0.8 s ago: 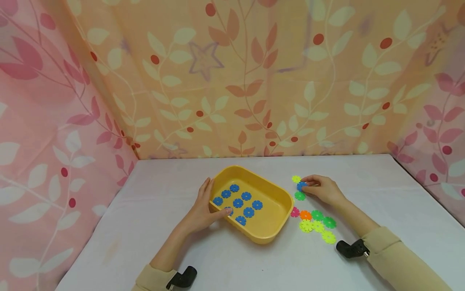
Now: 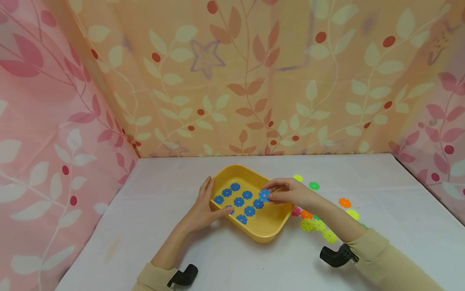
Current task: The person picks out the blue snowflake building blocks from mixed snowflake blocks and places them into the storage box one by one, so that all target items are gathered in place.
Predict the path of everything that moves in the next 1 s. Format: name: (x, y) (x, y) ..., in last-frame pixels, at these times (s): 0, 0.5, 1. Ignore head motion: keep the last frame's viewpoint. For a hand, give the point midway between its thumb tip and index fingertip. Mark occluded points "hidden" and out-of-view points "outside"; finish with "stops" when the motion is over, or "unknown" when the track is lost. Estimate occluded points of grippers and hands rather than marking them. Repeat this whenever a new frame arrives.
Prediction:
blue snowflake block: (264, 196) (255, 221) (258, 226)
right hand: (265, 194) (256, 221) (258, 223)

